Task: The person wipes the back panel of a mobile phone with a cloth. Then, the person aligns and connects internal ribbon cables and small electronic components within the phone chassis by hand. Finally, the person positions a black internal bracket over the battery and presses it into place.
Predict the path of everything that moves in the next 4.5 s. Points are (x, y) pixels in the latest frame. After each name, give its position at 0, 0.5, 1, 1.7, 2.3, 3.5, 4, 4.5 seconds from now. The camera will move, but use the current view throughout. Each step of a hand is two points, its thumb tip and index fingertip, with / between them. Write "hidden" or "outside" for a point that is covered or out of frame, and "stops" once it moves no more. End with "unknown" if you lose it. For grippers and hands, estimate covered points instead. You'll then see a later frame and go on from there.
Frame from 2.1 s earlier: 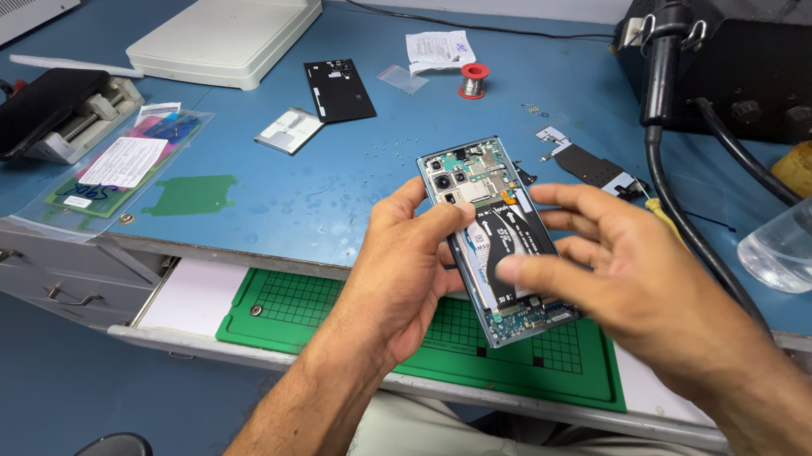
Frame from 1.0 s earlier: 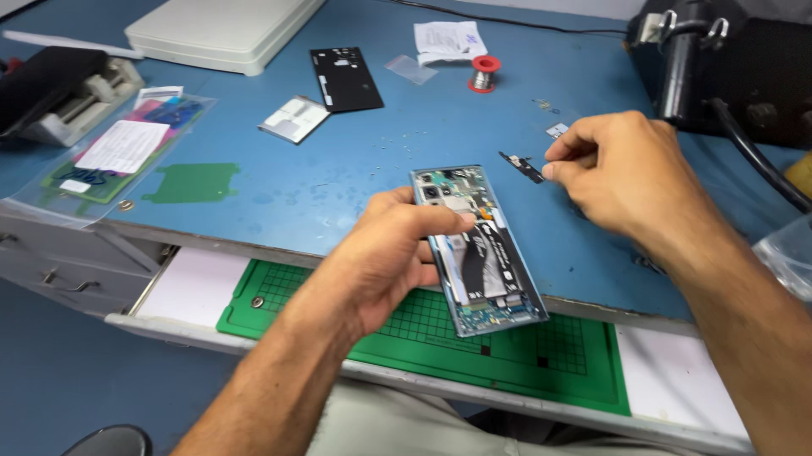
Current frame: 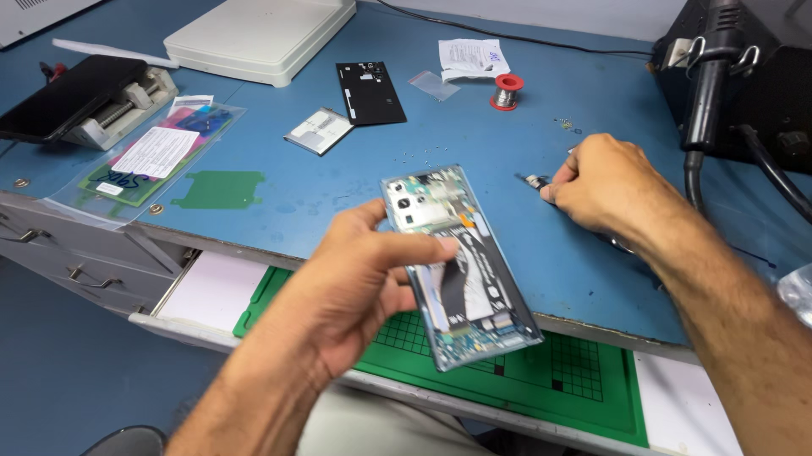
open smartphone chassis: (459, 263) (500, 288) (524, 305) (526, 313) (531, 327) (576, 366) (577, 369) (576, 317)
small black speaker cover: (534, 182) (501, 168) (516, 209) (527, 213) (544, 221) (554, 257) (555, 259) (594, 208)
left hand: (448, 246)/(450, 210) (496, 270)/(486, 230) (537, 266)/(507, 230) (565, 282)/(507, 245) (545, 234)/(505, 256) (511, 232)/(519, 238) (502, 247)/(516, 242) (551, 237)/(563, 240)
right hand: (543, 196)/(563, 200) (530, 174)/(532, 163) (545, 208)/(541, 197) (552, 222)/(545, 208) (573, 215)/(569, 191) (582, 227)/(557, 239) (583, 239)/(561, 246) (637, 195)/(607, 200)

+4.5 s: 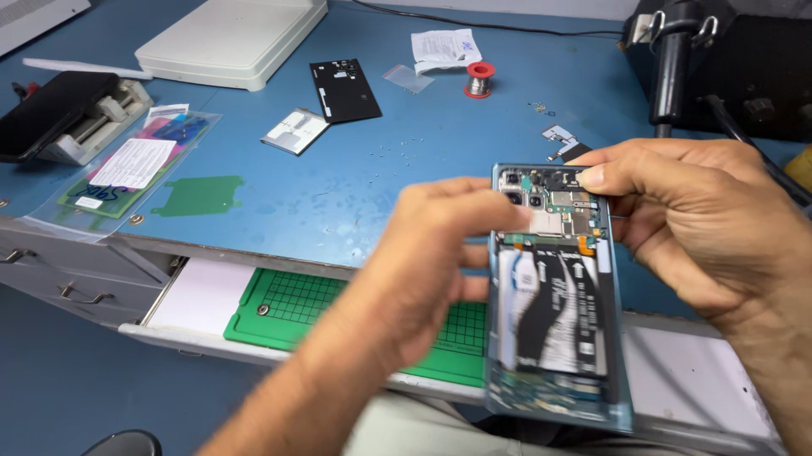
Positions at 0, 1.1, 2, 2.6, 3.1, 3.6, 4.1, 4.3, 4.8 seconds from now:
open smartphone chassis: (553, 289) (546, 312) (484, 237) (477, 237) (474, 225) (481, 206) (469, 212) (469, 214) (479, 217)
small black speaker cover: (556, 179) (545, 198) (449, 157) (451, 154) (454, 142) (463, 133) (469, 147) (469, 144) (462, 159)
black bracket with charging coil and metal plate: (571, 149) (571, 149) (590, 162) (589, 161) (646, 48) (687, 66) (553, 165) (544, 180) (555, 207)
left hand: (520, 211)/(536, 215) (560, 279)/(542, 250) (473, 251)/(470, 176) (475, 279)/(469, 190) (463, 269)/(473, 173) (456, 244)/(479, 165) (448, 189)/(506, 175) (453, 192)/(513, 178) (468, 242)/(487, 183)
right hand: (604, 166)/(577, 175) (548, 211)/(540, 189) (586, 177)/(610, 152) (587, 176)/(606, 155) (642, 62)/(650, 40) (692, 69)/(644, 106) (539, 238)/(520, 179) (533, 246)/(517, 186) (527, 259)/(524, 224)

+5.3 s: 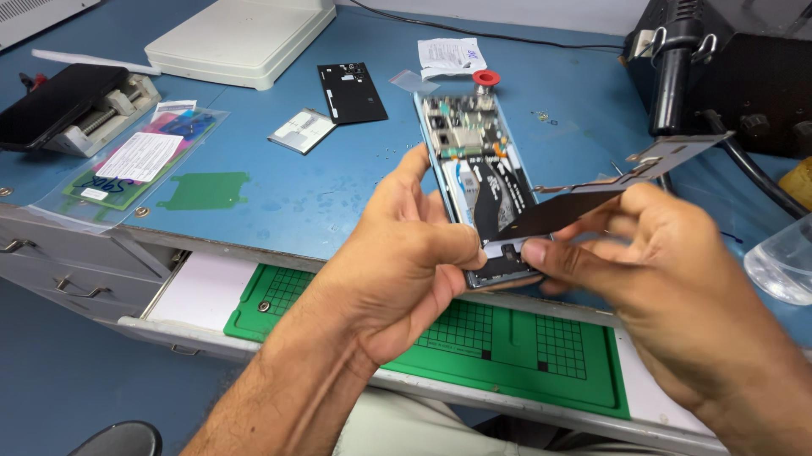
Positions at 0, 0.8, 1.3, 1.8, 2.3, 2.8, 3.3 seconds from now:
open smartphone chassis: (480, 185) (490, 170) (486, 181) (505, 191) (526, 220) (535, 234) (491, 218)
small black speaker cover: (469, 104) (485, 70) (480, 88) (514, 90) (547, 123) (539, 138) (464, 137)
black bracket with charging coil and metal plate: (568, 208) (545, 305) (581, 231) (513, 204) (530, 232) (537, 247) (495, 215)
left hand: (483, 250)/(480, 137) (483, 262)/(473, 109) (491, 263)/(480, 128) (496, 209)/(492, 143) (516, 241)/(507, 168) (524, 251)/(511, 181) (488, 226)/(466, 184)
right hand: (540, 251)/(544, 210) (560, 246)/(550, 199) (556, 239)/(530, 213) (558, 163)/(518, 168) (555, 155)/(539, 152) (545, 158)/(530, 157) (519, 220)/(528, 170)

